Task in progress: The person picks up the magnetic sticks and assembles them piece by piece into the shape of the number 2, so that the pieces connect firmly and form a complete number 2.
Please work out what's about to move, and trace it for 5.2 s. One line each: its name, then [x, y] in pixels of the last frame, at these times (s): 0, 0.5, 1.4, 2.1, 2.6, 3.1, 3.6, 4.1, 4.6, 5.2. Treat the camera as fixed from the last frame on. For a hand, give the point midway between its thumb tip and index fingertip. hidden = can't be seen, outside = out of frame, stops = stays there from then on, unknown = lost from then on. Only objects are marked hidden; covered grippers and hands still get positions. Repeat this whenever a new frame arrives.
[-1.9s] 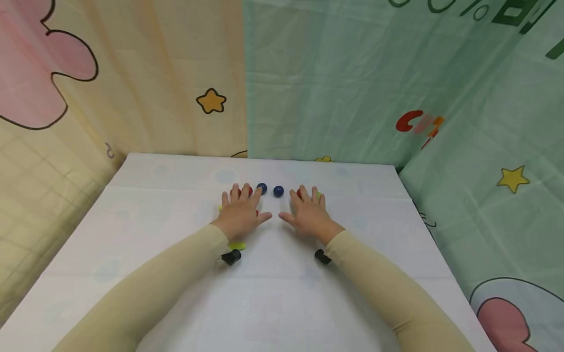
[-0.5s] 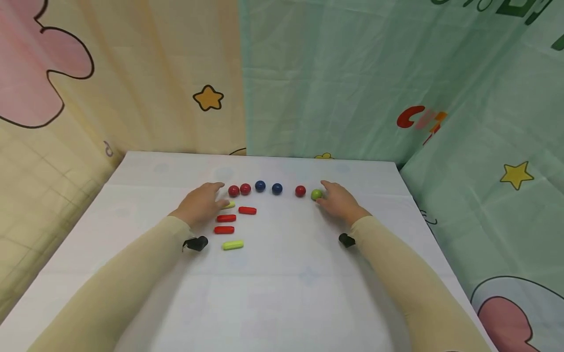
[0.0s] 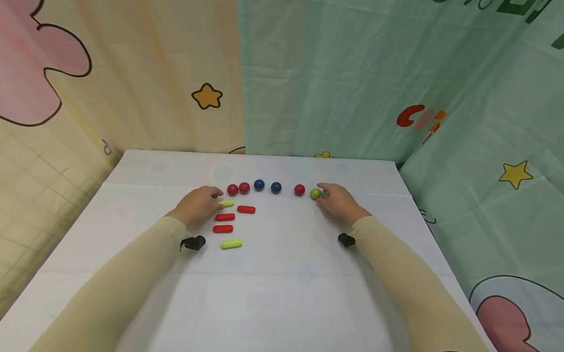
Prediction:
lime green magnetic ball: [316, 194] [315, 194] [314, 197] [314, 199] [310, 201] [307, 203] [304, 204] [300, 203] stops
lime green magnetic stick: [226, 203] [225, 203] [223, 200] [237, 195] [253, 198] [265, 200] [274, 202] [281, 202] [285, 203] [287, 204]
left hand: [220, 204] [220, 207] [218, 204] [233, 198] [248, 200] [261, 202] [270, 203] [277, 204] [281, 205] [282, 206]
right hand: [316, 193] [313, 194] [312, 198] [311, 200] [307, 203] [303, 205] [299, 205] [296, 205] stops

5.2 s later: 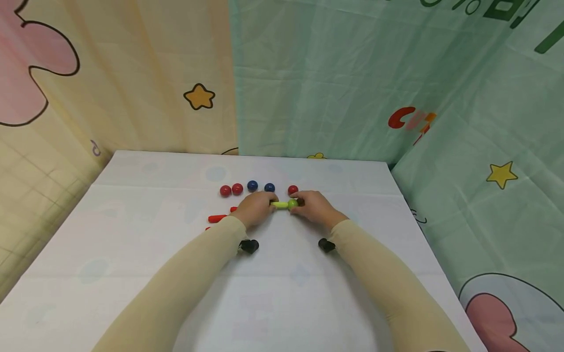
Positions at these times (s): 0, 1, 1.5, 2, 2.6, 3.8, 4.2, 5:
lime green magnetic ball: [293, 204] [293, 204] [296, 205] [299, 205] [304, 204] [306, 204] [306, 204] [301, 205]
lime green magnetic stick: [280, 205] [281, 205] [283, 206] [285, 205] [291, 204] [293, 205] [292, 205] [287, 205]
red magnetic ball: [225, 191] [225, 191] [225, 191] [225, 191] [225, 191] [225, 192] [227, 189] [255, 200]
left hand: [275, 207] [275, 206] [268, 199] [247, 189] [226, 190] [223, 194] [226, 191] [255, 201]
right hand: [288, 205] [289, 205] [292, 206] [295, 206] [302, 205] [303, 206] [302, 205] [297, 206]

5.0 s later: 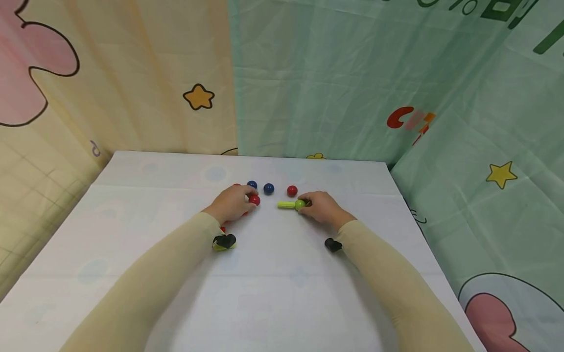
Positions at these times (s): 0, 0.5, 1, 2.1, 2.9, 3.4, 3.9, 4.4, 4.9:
lime green magnetic ball: [300, 205] [297, 205] [293, 206] [294, 207] [291, 206] [289, 204] stops
lime green magnetic stick: [286, 205] [284, 206] [280, 206] [280, 207] [278, 205] [275, 204] stops
red magnetic ball: [254, 200] [263, 203] [266, 205] [266, 206] [264, 204] [261, 203] stops
left hand: [254, 202] [263, 205] [266, 207] [266, 207] [265, 205] [242, 206] [235, 214] [236, 214] [243, 214]
right hand: [296, 207] [293, 206] [290, 207] [290, 207] [290, 205] [287, 203] stops

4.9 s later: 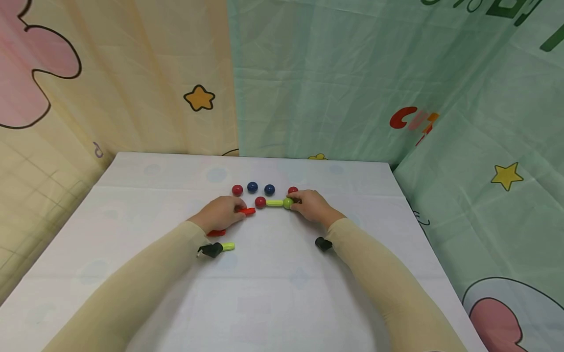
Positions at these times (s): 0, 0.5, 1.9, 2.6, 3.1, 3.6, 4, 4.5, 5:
red magnetic stick: [247, 211] [255, 210] [275, 213] [280, 212] [281, 213] [282, 214] stops
left hand: [243, 215] [252, 214] [273, 214] [279, 212] [279, 215] [281, 217] [282, 217] [283, 218] [268, 215]

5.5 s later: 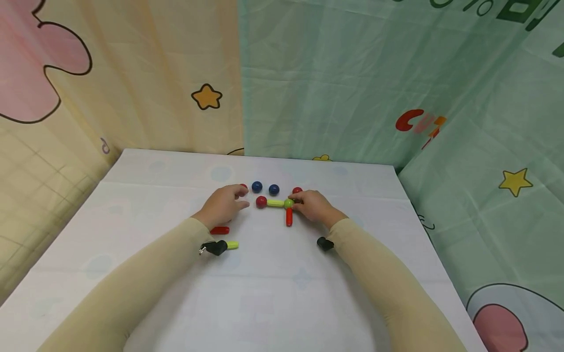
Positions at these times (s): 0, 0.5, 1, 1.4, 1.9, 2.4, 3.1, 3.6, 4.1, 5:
red magnetic ball: [243, 187] [243, 187] [242, 189] [242, 189] [242, 189] [242, 189] [242, 189] [252, 202] [272, 222] [285, 229]
left hand: [246, 199] [238, 191] [241, 189] [242, 189] [241, 189] [240, 189] [240, 189] [252, 202] [272, 224] [286, 232]

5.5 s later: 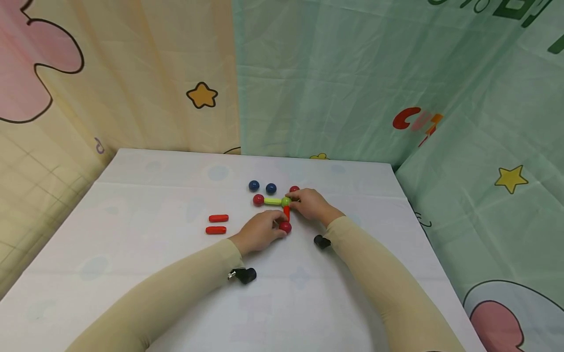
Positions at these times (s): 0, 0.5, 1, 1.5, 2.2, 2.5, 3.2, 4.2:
red magnetic stick: [219, 218] [219, 218] [219, 218] [219, 218] [219, 218] [220, 218] [224, 216] [241, 217]
left hand: [285, 230] [286, 230] [286, 230] [265, 216] [217, 215] [215, 218] [220, 219] [237, 220]

